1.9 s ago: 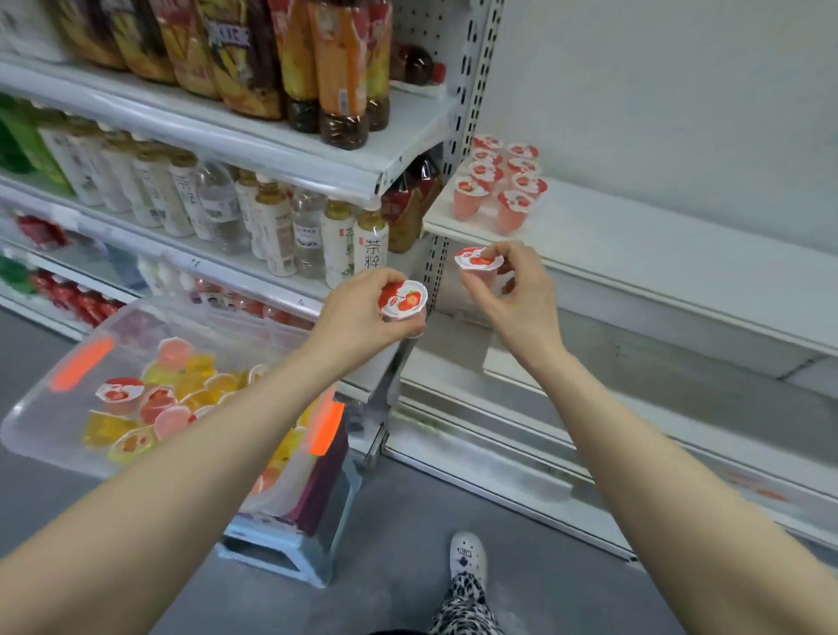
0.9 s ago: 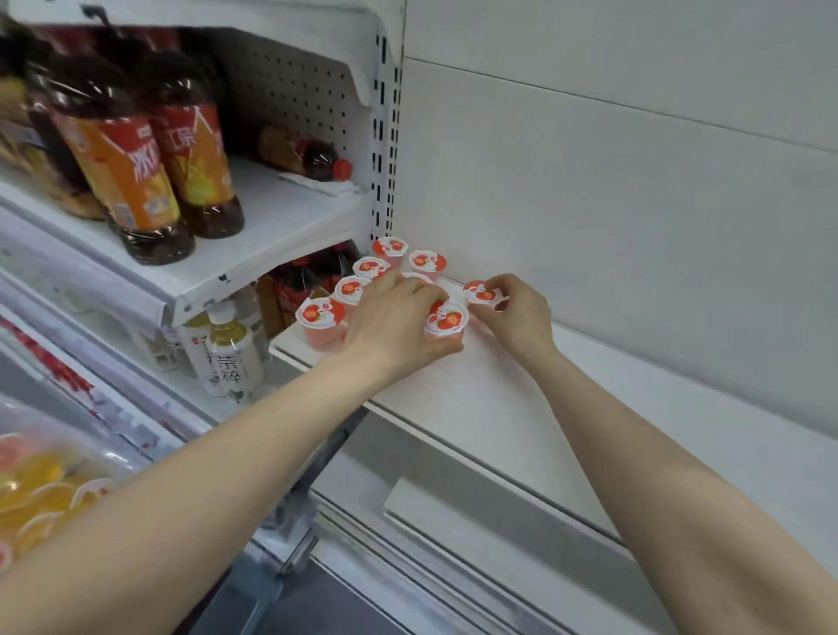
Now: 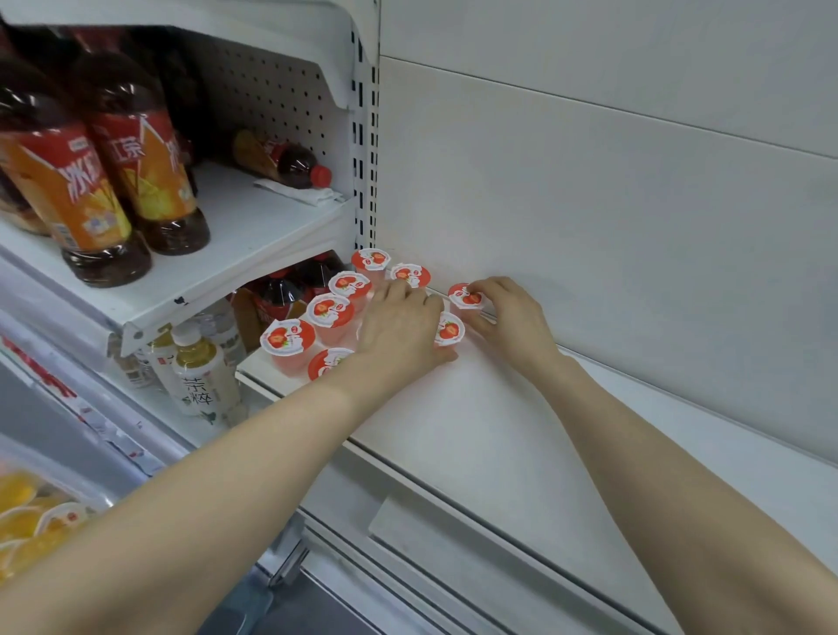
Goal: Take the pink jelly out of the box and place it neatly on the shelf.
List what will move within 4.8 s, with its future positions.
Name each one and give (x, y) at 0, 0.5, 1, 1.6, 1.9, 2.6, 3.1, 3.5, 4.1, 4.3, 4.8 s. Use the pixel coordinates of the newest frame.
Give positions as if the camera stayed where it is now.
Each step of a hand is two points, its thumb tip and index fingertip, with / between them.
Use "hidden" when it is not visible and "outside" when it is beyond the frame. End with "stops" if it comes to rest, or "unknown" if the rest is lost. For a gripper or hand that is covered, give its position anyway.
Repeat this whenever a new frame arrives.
pink jelly cup: outside outside outside outside outside outside outside outside outside (46, 550) (278, 478)
pink jelly cup: outside outside outside outside outside outside outside outside (51, 555) (152, 542) (418, 404)
left hand: (455, 345)/(433, 309) (414, 336)/(405, 284) (79, 457)/(85, 386) outside outside outside outside outside outside (63, 589)/(69, 514) (303, 508)/(293, 430)
right hand: (462, 313)/(466, 296) (488, 327)/(486, 292) (197, 448)/(221, 386) outside outside outside outside outside (43, 570)/(92, 526) (145, 546)/(191, 509) (410, 405)/(435, 389)

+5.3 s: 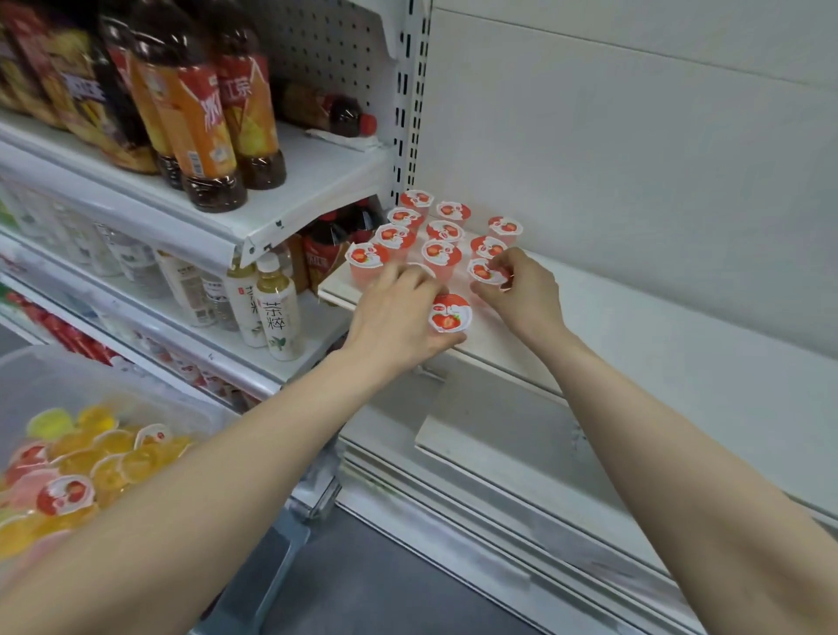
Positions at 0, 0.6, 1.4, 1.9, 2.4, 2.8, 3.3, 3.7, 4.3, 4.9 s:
pink jelly cup: (449, 316) (466, 301) (459, 304) stops
pink jelly cup: (31, 488) (31, 488) (31, 488) (31, 488) (31, 488) (35, 482) (40, 473) (12, 466) (181, 425) (478, 300)
pink jelly cup: (65, 495) (65, 495) (65, 495) (65, 495) (66, 497) (109, 456) (108, 452) (117, 441) (315, 402) (582, 295)
left hand: (463, 333)/(438, 290) (476, 314)/(448, 277) (153, 382)/(154, 342) outside outside (28, 476)/(8, 467) (31, 485)/(21, 461) (3, 498)/(7, 438) (180, 462)/(196, 395) (494, 334)/(481, 274)
right hand: (474, 284)/(491, 268) (488, 289)/(489, 267) (262, 379)/(279, 339) (55, 509)/(59, 474) (56, 513)/(65, 473) (91, 474)/(100, 442) (89, 462)/(106, 435) (88, 462)/(117, 424) (284, 420)/(315, 384) (562, 296)/(588, 289)

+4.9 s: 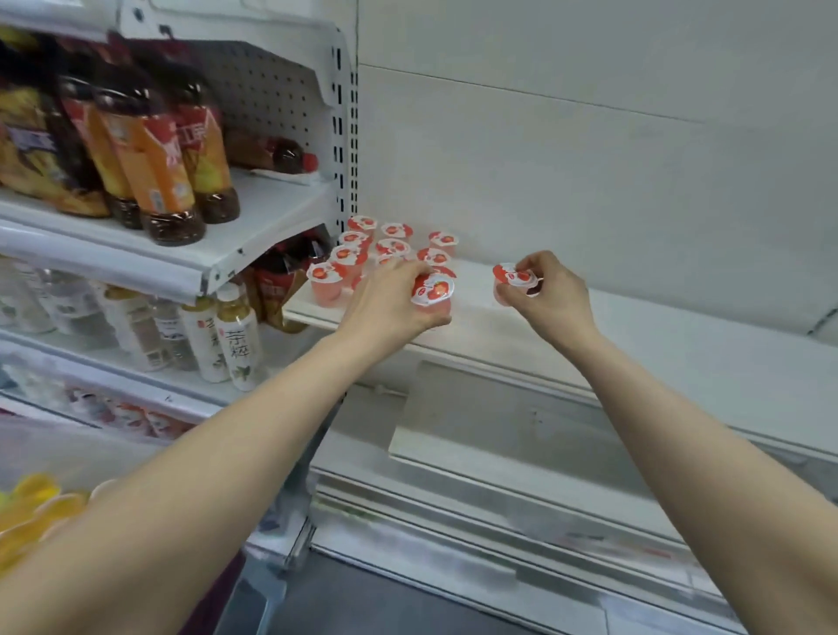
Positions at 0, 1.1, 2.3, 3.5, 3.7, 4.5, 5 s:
pink jelly cup: (433, 292) (477, 253) (472, 268) stops
pink jelly cup: (515, 280) (482, 246) hidden hidden hidden hidden hidden
pink jelly cup: outside outside outside outside outside (53, 506) (56, 504)
left hand: (450, 317)/(432, 271) (481, 262)/(470, 247) (405, 269)/(394, 233) outside outside outside outside
right hand: (500, 282)/(519, 274) (486, 262)/(484, 247) (457, 268)/(453, 237) outside outside (78, 527)/(46, 491) (47, 513)/(67, 491)

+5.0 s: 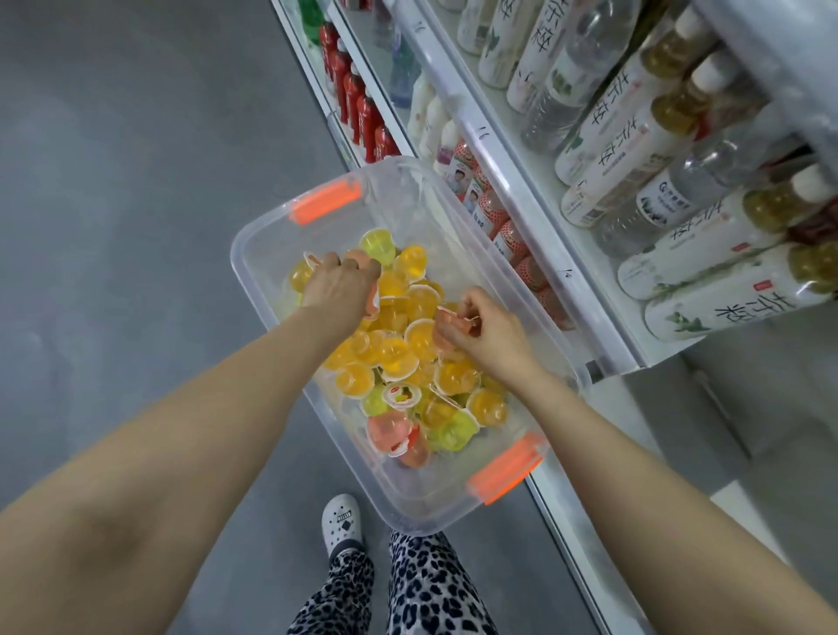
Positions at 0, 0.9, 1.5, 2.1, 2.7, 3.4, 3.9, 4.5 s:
pink jelly cup: (371, 299) (617, 492) outside outside outside outside stops
pink jelly cup: (453, 329) (819, 603) outside outside outside outside outside hidden
left hand: (366, 304)/(366, 267) (627, 544)/(619, 457) outside outside outside outside (559, 385)/(578, 321) (321, 329)/(327, 310)
right hand: (440, 327)/(463, 320) (739, 572)/(807, 563) outside outside outside outside (781, 562)/(816, 492) (392, 442)/(380, 399)

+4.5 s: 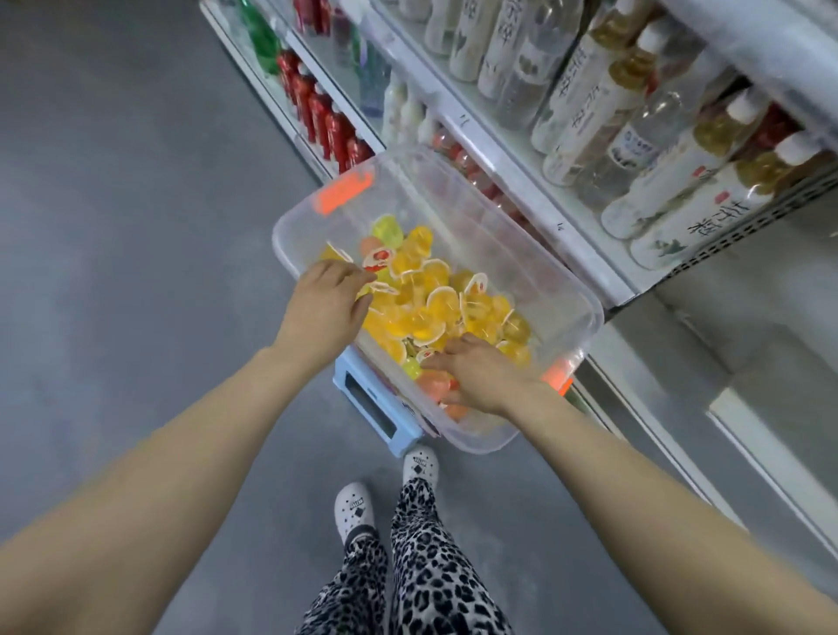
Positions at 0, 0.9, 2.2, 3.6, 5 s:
pink jelly cup: (376, 254) hidden (435, 274) outside outside
pink jelly cup: (435, 384) (464, 293) (522, 292) outside outside
left hand: (368, 294)/(365, 282) (377, 270)/(389, 241) (440, 298)/(425, 259) outside outside
right hand: (439, 393)/(419, 360) (452, 310)/(450, 274) (503, 302)/(530, 284) outside outside

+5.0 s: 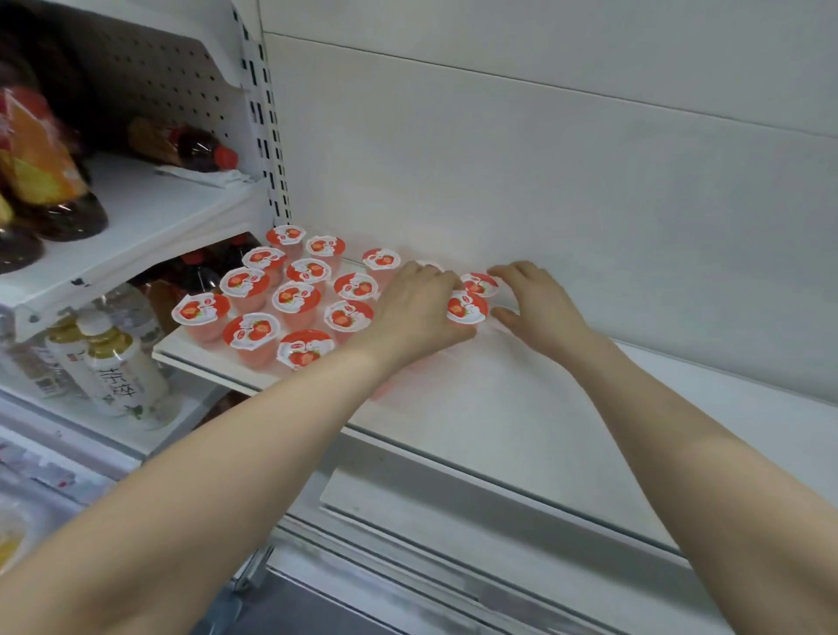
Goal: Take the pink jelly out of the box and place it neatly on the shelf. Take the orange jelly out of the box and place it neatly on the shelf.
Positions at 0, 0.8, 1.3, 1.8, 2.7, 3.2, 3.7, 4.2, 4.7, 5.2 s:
left hand: (473, 324)/(455, 297) (463, 313)/(438, 272) (187, 370)/(186, 323) outside outside outside outside outside outside outside
right hand: (498, 313)/(494, 274) (508, 318)/(504, 279) (321, 378)/(330, 332) outside outside outside outside outside outside outside

